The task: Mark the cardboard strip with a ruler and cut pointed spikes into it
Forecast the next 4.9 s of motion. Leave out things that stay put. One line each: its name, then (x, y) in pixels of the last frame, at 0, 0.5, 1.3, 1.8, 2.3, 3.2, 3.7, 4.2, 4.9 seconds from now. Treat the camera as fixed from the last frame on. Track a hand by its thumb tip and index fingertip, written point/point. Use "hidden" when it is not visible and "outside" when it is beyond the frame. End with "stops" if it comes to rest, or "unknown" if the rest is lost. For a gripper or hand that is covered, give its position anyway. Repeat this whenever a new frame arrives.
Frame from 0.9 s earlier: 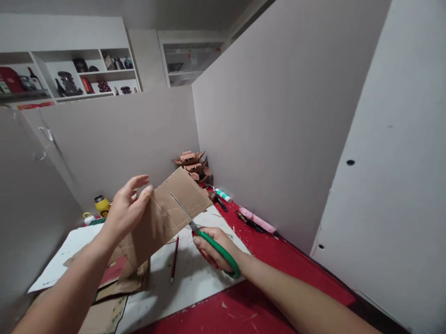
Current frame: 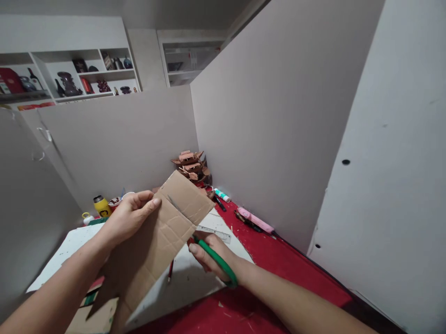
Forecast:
spiked cardboard strip: (145, 246) (144, 253) (143, 262) (139, 269) (139, 281) (156, 289) (156, 289) (156, 289) (159, 287)
green and orange scissors: (202, 244) (203, 245) (199, 248) (200, 249) (208, 231) (219, 209) (215, 212) (199, 229) (204, 233)
small rectangular cardboard offcut: hidden hidden hidden (188, 209) (193, 218) (198, 227) (187, 217) (73, 219) (77, 237)
left hand: (163, 200)/(157, 212) (164, 206)/(161, 215) (162, 213)/(159, 223) (160, 216)/(159, 227) (163, 226)/(163, 237) (199, 233)/(196, 225) (186, 222)/(184, 224) (85, 219)/(78, 213) (165, 260)/(163, 250)
right hand: (189, 245)/(195, 254) (187, 250)/(194, 253) (184, 255)/(185, 256) (186, 259)/(189, 265) unknown

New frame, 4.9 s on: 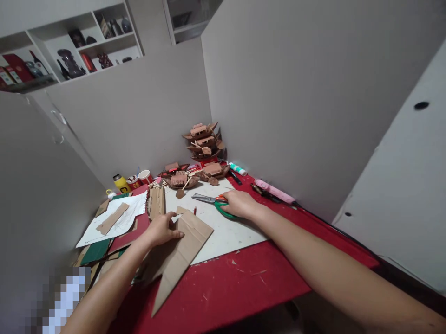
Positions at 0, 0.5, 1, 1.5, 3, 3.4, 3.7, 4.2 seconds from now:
spiked cardboard strip: (178, 249) (189, 213) (169, 202) (149, 202) (174, 205) (179, 202) (174, 200) (150, 197)
green and orange scissors: (218, 203) (246, 198) (246, 198) (217, 204) (206, 210) (209, 209) (209, 209) (206, 211)
left hand: (181, 227)/(179, 219) (181, 195)/(178, 187) (190, 214)/(184, 206) (173, 217)/(164, 203) (185, 223)/(185, 212) (196, 231)/(200, 227) (192, 230)/(198, 232) (177, 222)/(183, 225)
right hand: (219, 204)/(221, 200) (205, 199)/(204, 201) (198, 211)/(196, 214) (225, 205)/(226, 201) (198, 225)/(203, 215) (199, 219)/(205, 210) (199, 221)/(205, 213) (199, 219)/(205, 222)

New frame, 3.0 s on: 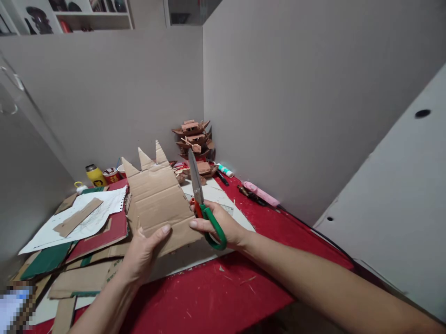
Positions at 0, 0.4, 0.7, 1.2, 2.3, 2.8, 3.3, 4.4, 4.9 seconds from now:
spiked cardboard strip: (157, 202) (165, 198) (159, 196) (128, 190) (162, 202) (164, 211) (130, 194) (123, 192) (127, 197)
green and orange scissors: (203, 208) (205, 207) (205, 207) (202, 209) (217, 213) (203, 213) (195, 221) (195, 227) (192, 231)
left hand: (171, 224)/(170, 211) (183, 234)/(187, 229) (179, 232)/(185, 235) (161, 222)/(167, 226) (184, 250)/(188, 239) (163, 221)/(168, 216) (134, 208)/(131, 198) (135, 209)/(128, 198) (136, 209)/(128, 198)
right hand: (187, 226)/(192, 214) (188, 219)/(195, 209) (188, 222)/(194, 213) (189, 219)/(194, 223) (193, 226)/(188, 213) (189, 232)/(184, 220) (185, 236)/(187, 237) (185, 240)/(191, 245) (185, 239)/(197, 246)

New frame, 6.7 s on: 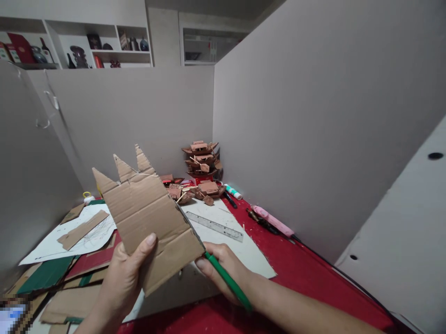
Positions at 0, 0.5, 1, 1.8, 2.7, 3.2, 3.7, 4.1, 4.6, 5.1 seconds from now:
spiked cardboard strip: (148, 223) (150, 223) (156, 226) (153, 224) (174, 228) (166, 227) (172, 205) (162, 199) (176, 215) (170, 235)
green and orange scissors: (208, 257) (209, 260) (213, 259) (213, 228) (225, 231) (233, 231) (228, 242) (232, 233) (227, 238) (217, 255)
left hand: (155, 234)/(152, 219) (157, 233)/(156, 222) (164, 237)/(160, 224) (163, 234)/(153, 220) (182, 250)/(180, 238) (189, 256)/(185, 240) (169, 238)/(167, 237) (167, 236)/(163, 232) (184, 251)/(183, 246) (157, 232)/(160, 226)
right hand: (194, 262)/(195, 271) (194, 263)/(193, 277) (191, 264)/(196, 269) (204, 227)/(205, 245) (203, 244)/(198, 238) (209, 241)/(209, 240) (207, 253)/(209, 252) (207, 237)/(209, 239) (203, 247)/(196, 239) (198, 269)/(194, 263)

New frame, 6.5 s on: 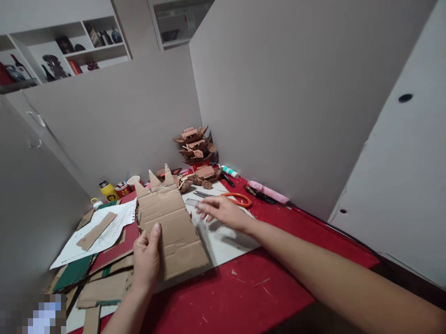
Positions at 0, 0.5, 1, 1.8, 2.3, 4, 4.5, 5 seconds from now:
spiked cardboard strip: (171, 230) (183, 232) (185, 233) (213, 185) (210, 196) (199, 236) stops
red pencil: (183, 239) (183, 239) (183, 239) (183, 239) (181, 231) (230, 194) (258, 168) (260, 168)
left hand: (161, 224)/(164, 223) (172, 233)/(176, 233) (175, 235)/(182, 233) (171, 225)/(172, 242) (184, 238)/(180, 233) unknown
right hand: (196, 207)/(198, 213) (194, 229)/(208, 238) (194, 216)/(196, 232) (222, 178)/(222, 182) (214, 183)/(215, 186) (209, 191)/(209, 202) (238, 161)/(233, 175) (232, 166)/(230, 175)

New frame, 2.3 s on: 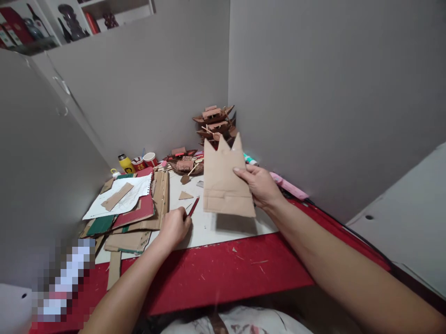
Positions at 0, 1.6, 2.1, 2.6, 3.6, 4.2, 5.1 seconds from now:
spiked cardboard strip: (226, 181) (210, 215) stops
red pencil: (193, 208) (243, 187) (275, 165) (273, 164) (249, 170) (246, 172) (238, 189)
clear plastic ruler: (217, 185) (217, 185) (217, 185) (217, 185) (217, 185) (220, 193) (224, 206)
right hand: (231, 168)/(232, 171) (226, 175)/(223, 185) (264, 149)/(254, 162) (255, 153)/(250, 162) (241, 187)/(242, 181) (237, 187)/(237, 183) (216, 189)/(220, 193)

